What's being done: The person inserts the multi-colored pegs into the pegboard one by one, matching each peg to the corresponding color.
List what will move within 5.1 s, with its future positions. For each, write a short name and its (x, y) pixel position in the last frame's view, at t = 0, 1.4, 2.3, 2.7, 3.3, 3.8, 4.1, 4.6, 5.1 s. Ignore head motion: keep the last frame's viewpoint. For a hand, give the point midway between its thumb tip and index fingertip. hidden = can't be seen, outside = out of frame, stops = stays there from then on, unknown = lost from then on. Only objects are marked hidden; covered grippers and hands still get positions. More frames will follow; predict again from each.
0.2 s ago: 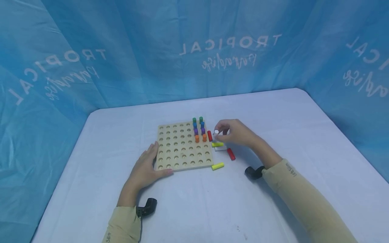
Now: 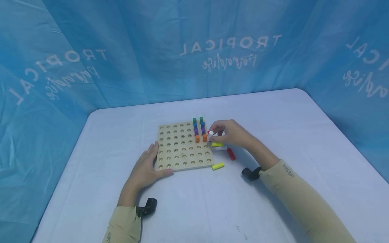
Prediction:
white peg: (211, 134) (198, 144) stops
right hand: (210, 139) (198, 147) (198, 147) (207, 143) (220, 148) (221, 151) (219, 152) (219, 152) (217, 147)

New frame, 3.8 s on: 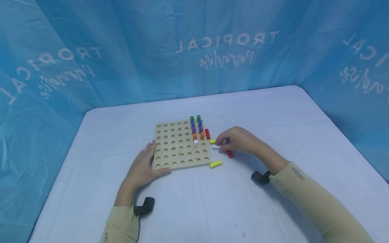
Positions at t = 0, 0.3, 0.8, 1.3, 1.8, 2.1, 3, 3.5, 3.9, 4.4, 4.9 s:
white peg: (217, 147) (216, 147) (216, 147) (215, 142) (213, 140) (209, 139) (204, 141) stops
right hand: (218, 150) (217, 150) (216, 150) (215, 145) (213, 143) (210, 143) (204, 146) (203, 146) (205, 144) (214, 140) (216, 143)

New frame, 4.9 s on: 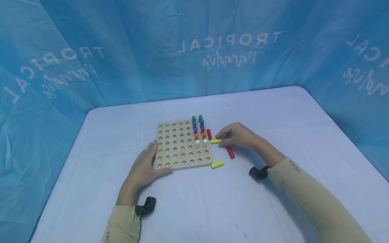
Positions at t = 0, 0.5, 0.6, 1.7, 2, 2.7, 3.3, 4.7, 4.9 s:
yellow peg: (216, 141) (215, 142) (215, 142) (213, 137) (212, 138) (202, 148) (199, 149) stops
right hand: (218, 143) (216, 144) (216, 144) (212, 140) (212, 142) (202, 152) (199, 153) (210, 157) (213, 162)

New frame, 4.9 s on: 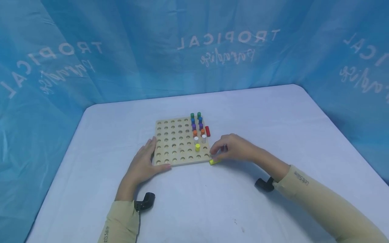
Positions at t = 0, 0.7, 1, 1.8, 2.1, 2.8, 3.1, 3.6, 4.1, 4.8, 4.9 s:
yellow peg: (213, 162) (216, 162) (217, 161) (217, 157) (214, 151) (207, 145) stops
right hand: (212, 159) (214, 165) (216, 166) (215, 161) (213, 155) (206, 147) (205, 147) (205, 149) (205, 149) (211, 131) (209, 130)

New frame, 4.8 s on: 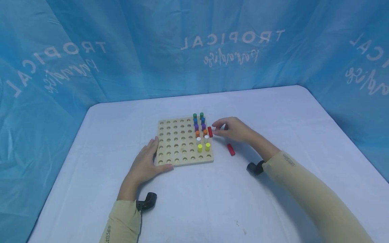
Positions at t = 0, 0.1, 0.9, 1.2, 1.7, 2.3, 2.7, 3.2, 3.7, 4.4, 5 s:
red peg: (210, 132) (210, 132) (211, 131) (211, 131) (212, 133) (213, 130) (212, 133) (207, 144) (202, 153) stops
right hand: (213, 131) (212, 131) (211, 133) (211, 133) (212, 136) (212, 134) (211, 137) (206, 149) (201, 157) stops

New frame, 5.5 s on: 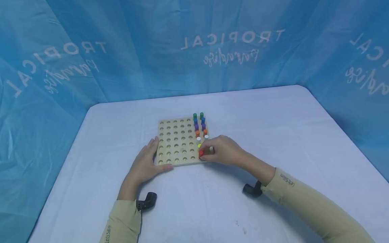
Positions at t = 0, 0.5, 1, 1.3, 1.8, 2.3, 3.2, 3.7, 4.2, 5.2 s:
red peg: (231, 150) (231, 150) (231, 150) (231, 150) (230, 147) (231, 143) (210, 154) (209, 156) stops
right hand: (201, 158) (201, 159) (219, 145) (230, 146) (228, 149) (229, 146) (210, 156) (208, 160) (209, 161) (211, 160)

